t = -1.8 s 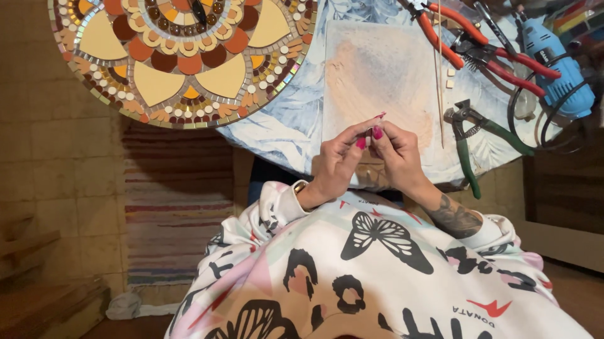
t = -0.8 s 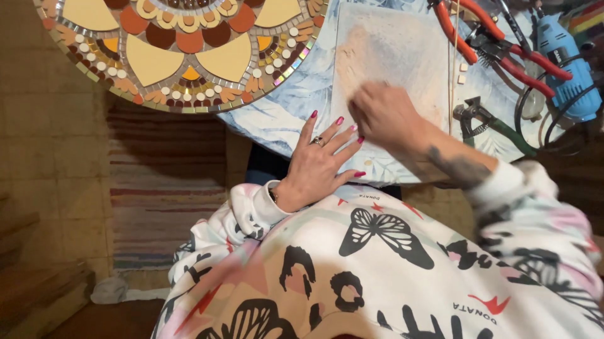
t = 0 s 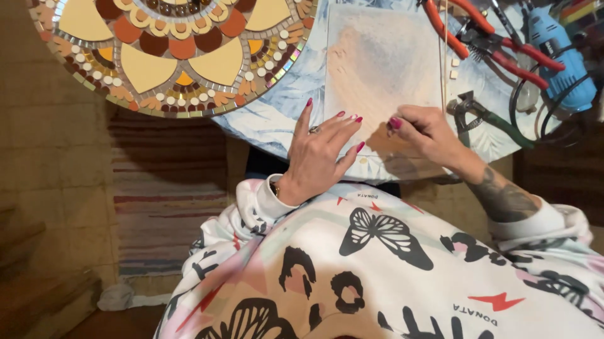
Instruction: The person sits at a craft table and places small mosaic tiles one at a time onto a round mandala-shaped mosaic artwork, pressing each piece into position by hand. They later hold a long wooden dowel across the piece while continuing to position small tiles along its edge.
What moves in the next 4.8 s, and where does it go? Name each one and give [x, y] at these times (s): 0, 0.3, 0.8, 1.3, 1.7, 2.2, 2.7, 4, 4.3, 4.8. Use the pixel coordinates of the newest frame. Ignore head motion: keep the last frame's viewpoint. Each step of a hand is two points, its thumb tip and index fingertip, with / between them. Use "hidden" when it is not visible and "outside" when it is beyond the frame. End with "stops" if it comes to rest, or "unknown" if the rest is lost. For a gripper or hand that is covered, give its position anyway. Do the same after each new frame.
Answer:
small mosaic tile: [390, 126] hidden hidden hidden hidden hidden hidden [376, 133] hidden hidden
left hand: [354, 148]/[356, 124] [351, 157]/[356, 134] [350, 171]/[353, 142] [354, 175]/[355, 141] [353, 175]/[353, 142] [352, 178]/[355, 144] [352, 179]/[353, 145] [366, 147]/[373, 128] [355, 169]/[353, 144] [351, 180]/[353, 149]
right hand: [392, 127]/[392, 133] [389, 130]/[388, 131] [333, 92]/[341, 92] [387, 137]/[389, 136] [369, 132]/[375, 130] [337, 83]/[349, 88] [350, 112]/[355, 109] [380, 133]/[377, 141] [405, 146]/[403, 140] [345, 99]/[352, 99]

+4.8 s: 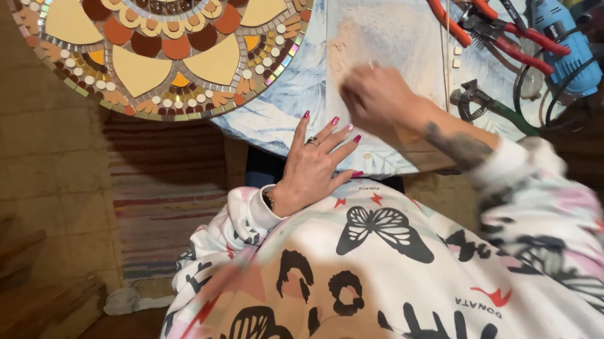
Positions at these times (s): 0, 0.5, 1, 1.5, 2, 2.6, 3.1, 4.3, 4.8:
left hand: [353, 175]/[354, 143] [353, 176]/[353, 144] [354, 175]/[353, 141] [353, 174]/[353, 141] [348, 177]/[353, 140] [345, 174]/[352, 139] [347, 178]/[352, 140] [356, 122]/[360, 98] [345, 164]/[347, 128]
right hand: [345, 92]/[352, 91] [339, 88]/[344, 88] [366, 121]/[367, 118] [402, 138]/[399, 137] [394, 140]/[395, 137] [372, 126]/[376, 121] [331, 82]/[341, 83] [369, 104]/[362, 115] [384, 123]/[389, 121]

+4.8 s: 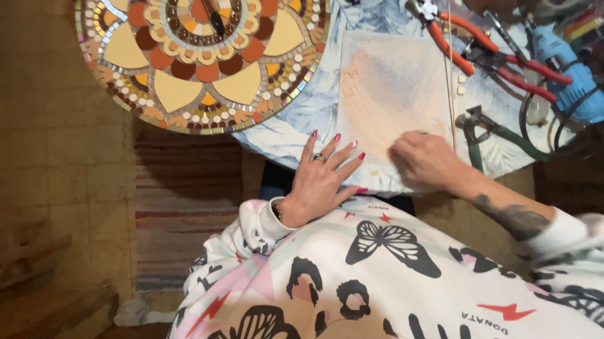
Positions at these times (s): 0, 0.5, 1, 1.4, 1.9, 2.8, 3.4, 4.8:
left hand: [357, 191]/[360, 158] [355, 195]/[360, 161] [355, 197]/[360, 163] [356, 201]/[360, 164] [354, 198]/[360, 160] [354, 198]/[358, 161] [369, 164]/[371, 132] [352, 137]/[364, 134]
right hand: [394, 156]/[398, 154] [396, 162]/[396, 157] [353, 125]/[360, 123] [366, 140]/[367, 138] [396, 153]/[396, 152] [352, 117]/[355, 114] [376, 152]/[372, 149] [357, 146]/[348, 145]

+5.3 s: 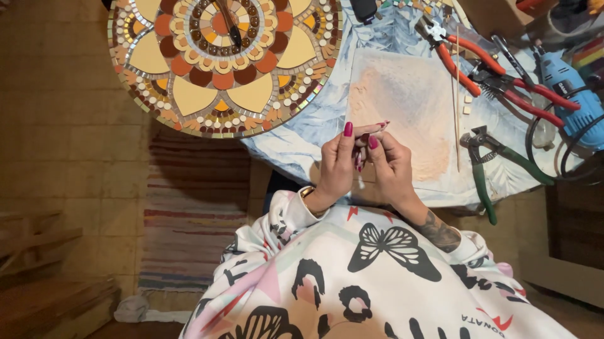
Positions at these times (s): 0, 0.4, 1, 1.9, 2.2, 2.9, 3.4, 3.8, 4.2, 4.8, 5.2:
small mosaic tile: [368, 137] [371, 137] [376, 142] hidden hidden [396, 158] [392, 160] hidden hidden hidden [391, 152]
left hand: [350, 129]/[379, 126] [364, 147]/[377, 130] [369, 157]/[379, 135] [362, 192]/[365, 170] [361, 196]/[364, 173] [371, 169]/[375, 144] [374, 170]/[379, 151] [360, 191]/[364, 173] [362, 193]/[362, 175] [369, 175]/[375, 150] [386, 157]/[386, 155]
right hand: [370, 142]/[360, 143] [377, 142]/[370, 148] [380, 148]/[369, 150] [401, 173]/[404, 170] [353, 133]/[361, 132] [399, 157]/[401, 165] [397, 160]/[398, 163] [371, 141]/[378, 139] [354, 134]/[361, 137] [406, 156]/[410, 163] [388, 160]/[382, 164]

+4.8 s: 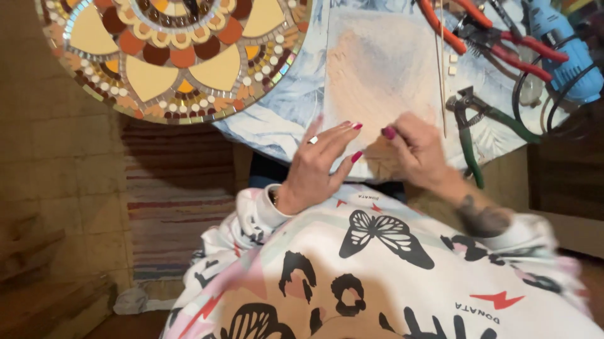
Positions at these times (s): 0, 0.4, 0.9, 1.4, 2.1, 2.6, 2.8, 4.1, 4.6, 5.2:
left hand: [352, 158]/[356, 131] [368, 137]/[369, 135] [360, 145]/[372, 129] [365, 151]/[373, 129] [346, 177]/[352, 149] [354, 170]/[355, 139] [354, 142]/[361, 113] [338, 159]/[348, 145] [343, 186]/[347, 159] [352, 149]/[359, 117]
right hand: [390, 132]/[394, 139] [371, 139]/[365, 143] [374, 135]/[366, 141] [376, 137]/[363, 143] [328, 87]/[337, 86] [434, 128]/[421, 113] [382, 130]/[381, 130] [379, 135]/[380, 134] [340, 118]/[346, 115] [376, 132]/[380, 143]

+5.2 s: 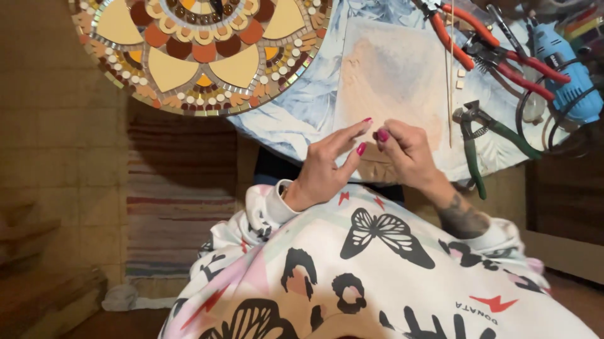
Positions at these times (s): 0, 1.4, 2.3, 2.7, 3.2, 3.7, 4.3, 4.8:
small mosaic tile: [377, 135] hidden hidden [376, 132] [370, 134] [368, 133] [364, 115] [365, 114]
left hand: [357, 151]/[366, 121] [356, 165]/[358, 142] [360, 172]/[357, 142] [369, 152]/[375, 125] [363, 148]/[367, 128] [368, 148]/[365, 132] [359, 132]/[362, 115] [352, 124]/[355, 107]
right hand: [380, 137]/[384, 149] [350, 106]/[361, 109] [421, 148]/[413, 144] [381, 128]/[376, 132] [370, 138]/[368, 136] [374, 136]/[369, 133] [370, 119]/[361, 122] [374, 113]/[364, 128]

